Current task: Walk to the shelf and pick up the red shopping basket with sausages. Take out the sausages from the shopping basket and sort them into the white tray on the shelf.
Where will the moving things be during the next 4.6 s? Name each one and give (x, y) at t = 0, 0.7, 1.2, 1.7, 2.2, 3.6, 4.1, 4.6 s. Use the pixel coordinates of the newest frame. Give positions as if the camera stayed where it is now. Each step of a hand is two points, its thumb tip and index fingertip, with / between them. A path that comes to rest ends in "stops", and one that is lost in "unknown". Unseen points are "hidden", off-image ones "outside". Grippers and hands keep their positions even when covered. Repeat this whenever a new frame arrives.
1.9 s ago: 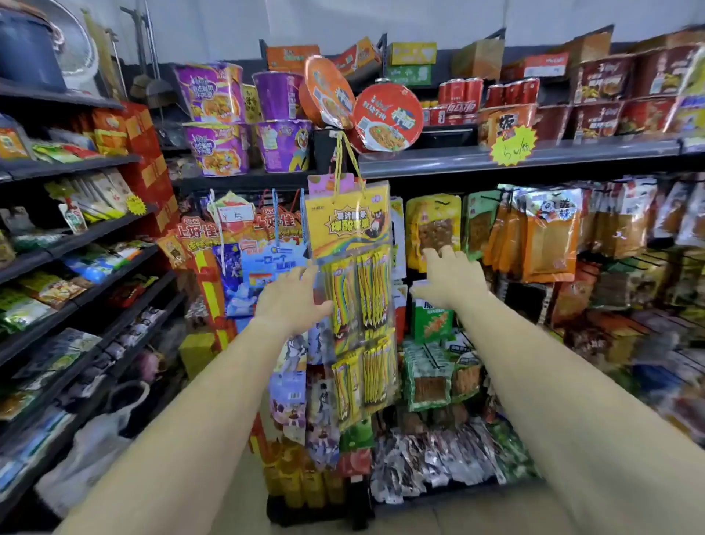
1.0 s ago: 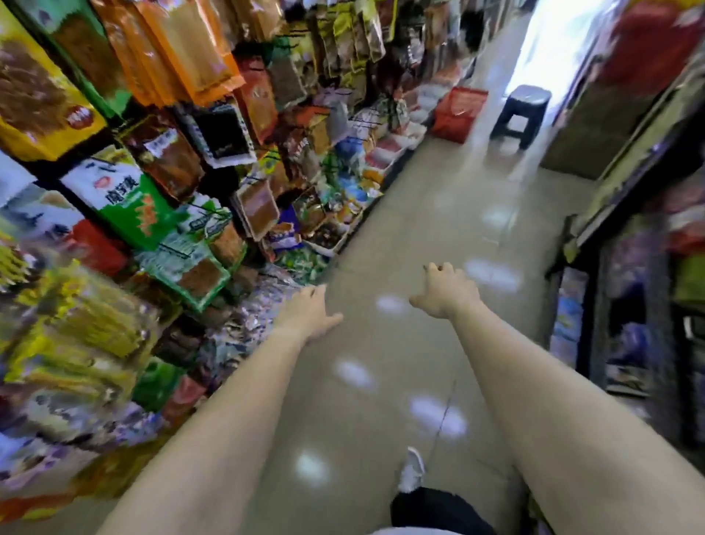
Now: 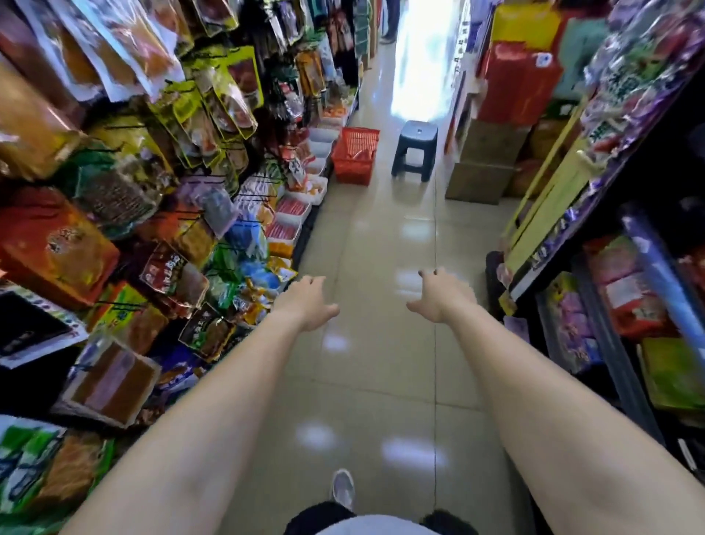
left hand: (337, 304)/(320, 276) (368, 148)/(353, 136) (386, 101)/(375, 96) (405, 58)/(398, 55) (401, 31)/(394, 32) (343, 26)/(339, 32) (346, 65)/(343, 71) (355, 133)/(349, 138)
right hand: (406, 301)/(422, 277) (422, 149)/(433, 139) (433, 98)/(440, 92) (437, 59)/(444, 56) (428, 32)/(431, 30) (349, 28)/(345, 33) (350, 61)/(347, 66) (357, 122)/(351, 126)

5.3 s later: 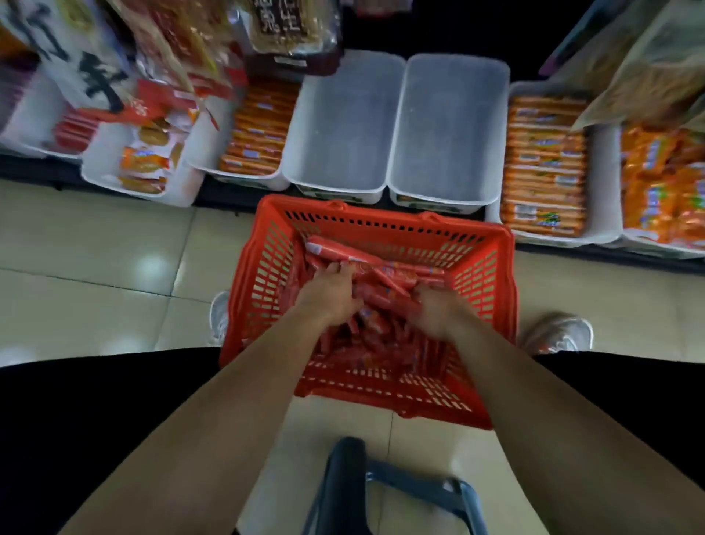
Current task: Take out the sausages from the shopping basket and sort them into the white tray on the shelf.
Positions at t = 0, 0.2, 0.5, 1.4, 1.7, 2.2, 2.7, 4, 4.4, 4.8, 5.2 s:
thick red sausage: hidden (391, 272) (385, 276) (358, 291) (365, 284) (346, 266) (307, 158) (331, 151) stops
thick red sausage: (386, 299) (386, 299) (386, 299) (395, 303) (391, 304) (394, 275) (398, 202) (370, 151) stops
thick red sausage: hidden hidden hidden hidden hidden (314, 336) (314, 336) (314, 336) (323, 331) (330, 326) (332, 328)
thick red sausage: hidden hidden hidden hidden hidden (364, 302) (364, 302) (364, 302) (364, 302) (360, 294) (379, 305)
left hand: (363, 301)/(349, 268) (367, 285)/(358, 255) (374, 302)/(362, 262) (360, 330)/(341, 295) (373, 311)/(345, 291) (342, 290)/(323, 256) (307, 187)/(289, 168) (322, 295)/(313, 284) (335, 320)/(327, 307) (334, 323)/(324, 308) (334, 348)/(320, 327)
right hand: (401, 316)/(414, 296) (397, 312)/(410, 295) (397, 334)/(413, 304) (394, 319)/(415, 308) (389, 326)/(402, 305) (392, 292)/(399, 290) (396, 225)/(409, 208) (404, 288)/(402, 283) (365, 316)/(375, 309) (367, 320)/(378, 311) (375, 314)/(394, 308)

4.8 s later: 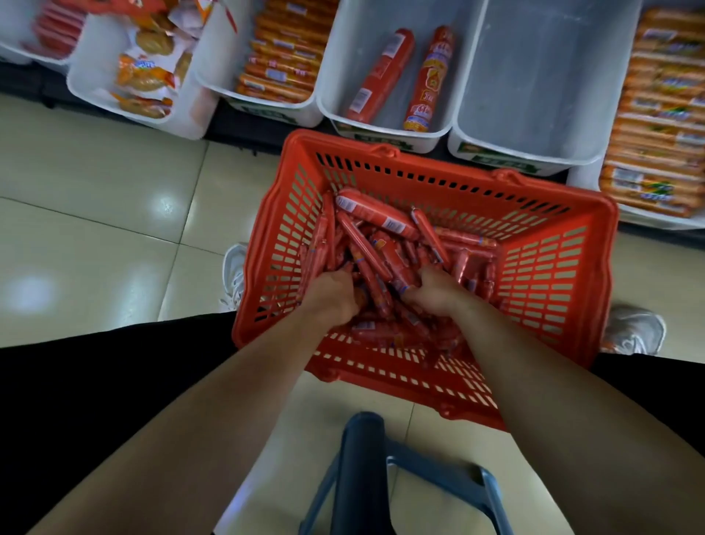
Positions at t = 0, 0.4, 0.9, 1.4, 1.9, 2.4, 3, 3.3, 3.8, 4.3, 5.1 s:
thick red sausage: (359, 298) (361, 300) (363, 245) (361, 98) (361, 58) (357, 68) stops
thick red sausage: (394, 263) (416, 277) (441, 217) (462, 120) (413, 80) stops
bunch of thin red sausages: hidden hidden hidden hidden hidden hidden hidden hidden (398, 263) (398, 261) (409, 281)
bunch of thin red sausages: hidden hidden hidden hidden hidden hidden hidden (337, 251) (341, 248) (339, 265) (337, 277)
left hand: (364, 296)/(352, 276) (364, 326)/(347, 297) (341, 277)/(349, 262) (358, 140)/(346, 113) (362, 87)/(351, 60) (342, 204)/(334, 186) (346, 274)/(313, 249) (331, 260)/(329, 249) (343, 243)/(325, 230) (364, 263)/(346, 244) (359, 271)/(348, 262)
right hand: (403, 295)/(415, 284) (414, 290)/(435, 283) (438, 262)/(453, 246) (453, 157)/(484, 117) (411, 104)/(417, 89) (470, 197)/(466, 181) (401, 273)/(436, 231) (396, 274)/(436, 227) (372, 275)/(414, 238) (378, 275)/(387, 272) (388, 298)/(403, 282)

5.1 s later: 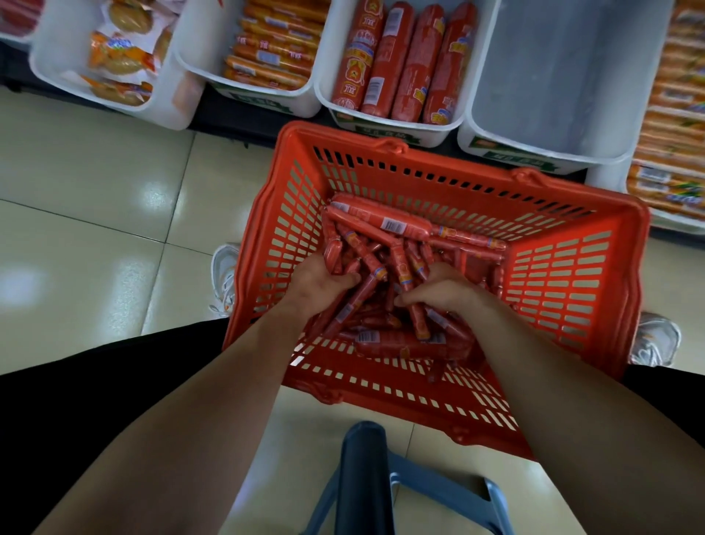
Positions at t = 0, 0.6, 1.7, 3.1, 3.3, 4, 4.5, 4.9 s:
bunch of thin red sausages: (414, 287) (436, 263) (567, 32) (529, 127) stops
bunch of thin red sausages: (336, 281) (330, 274) (391, 86) (489, 100) (516, 53) (537, 91) stops
left hand: (360, 276)/(347, 264) (356, 278)/(344, 268) (451, 13)/outside (534, 6)/(507, 17) (456, 48)/(462, 47) (390, 234)/(392, 238) (368, 306)/(331, 239) (368, 292)/(326, 238)
right hand: (391, 304)/(407, 286) (410, 286)/(426, 257) (542, 74)/(582, 12) (491, 118)/(512, 85) (528, 87)/(546, 42) (546, 189)/(536, 170) (429, 301)/(499, 263) (405, 319)/(441, 245)

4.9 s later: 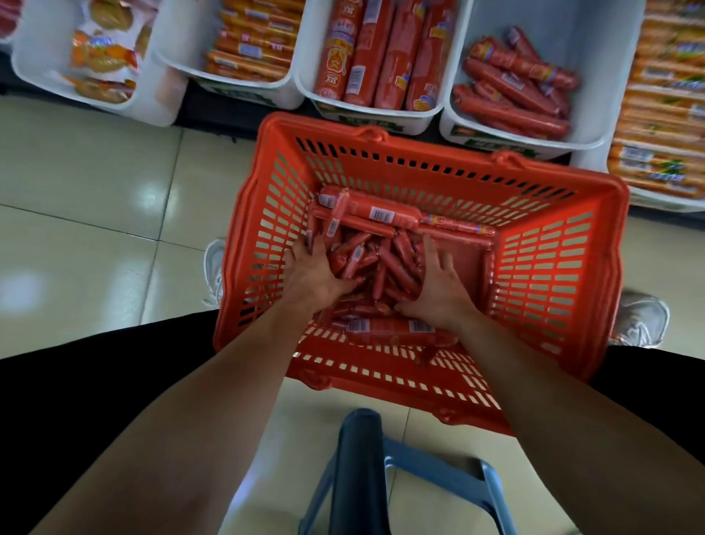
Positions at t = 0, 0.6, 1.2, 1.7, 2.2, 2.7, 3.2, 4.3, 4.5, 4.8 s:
bunch of thin red sausages: hidden hidden hidden hidden hidden (404, 266) (408, 266) (419, 251) (441, 237) (557, 135)
bunch of thin red sausages: hidden hidden hidden (342, 266) (338, 260) (363, 254) (363, 253) (335, 248) (335, 236) (336, 178)
left hand: (358, 281)/(315, 230) (351, 276)/(317, 239) (329, 262)/(301, 235) (334, 277)/(304, 263) (333, 272)/(329, 256) (360, 278)/(338, 228) (366, 282)/(340, 241) (347, 278)/(329, 263) (343, 275)/(322, 264) (350, 230)/(326, 212)
right hand: (395, 307)/(429, 233) (400, 297)/(434, 261) (411, 274)/(437, 249) (374, 263)/(380, 248) (355, 254)/(349, 261) (383, 289)/(426, 239) (393, 288)/(422, 256) (405, 263)/(417, 245) (426, 259)/(439, 247) (517, 160)/(541, 141)

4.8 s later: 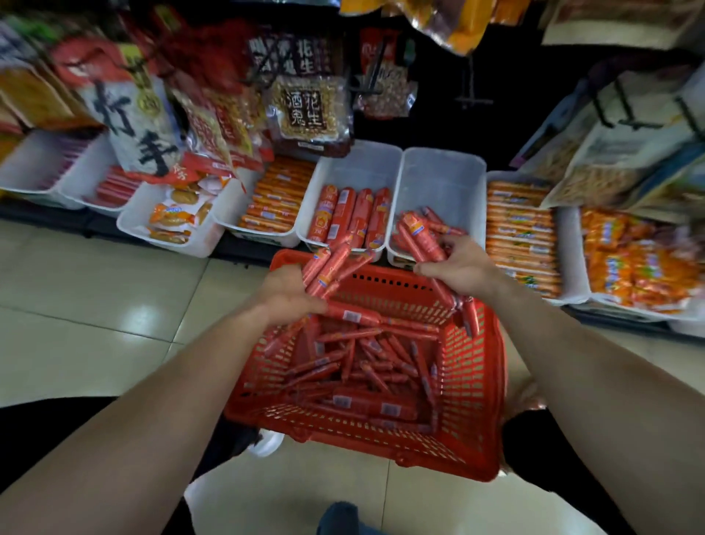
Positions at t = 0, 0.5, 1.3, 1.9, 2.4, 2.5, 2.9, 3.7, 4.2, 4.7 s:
bunch of thin red sausages: (432, 258) (416, 207) (431, 214) (446, 207) (446, 207) (446, 207) (439, 205) (424, 216) (419, 213) (412, 216)
bunch of thin red sausages: (321, 279) (333, 199) (382, 214) (454, 233) (421, 240) (422, 240) (416, 240) (425, 253) stops
left hand: (328, 309)/(314, 299) (343, 224)/(334, 212) (386, 241)/(382, 221) (441, 247)/(455, 222) (414, 241)/(413, 219) (416, 245)/(417, 223) (405, 226)/(407, 212) (389, 214)/(391, 203) (388, 218)/(394, 206) (386, 218)/(395, 207)
right hand: (415, 269)/(424, 261) (414, 225)/(418, 207) (432, 222)/(428, 215) (507, 218)/(508, 207) (439, 250)/(439, 218) (443, 253)/(443, 217) (413, 234)/(422, 207) (408, 213)/(421, 200) (409, 242)/(417, 211) (399, 220)/(398, 217)

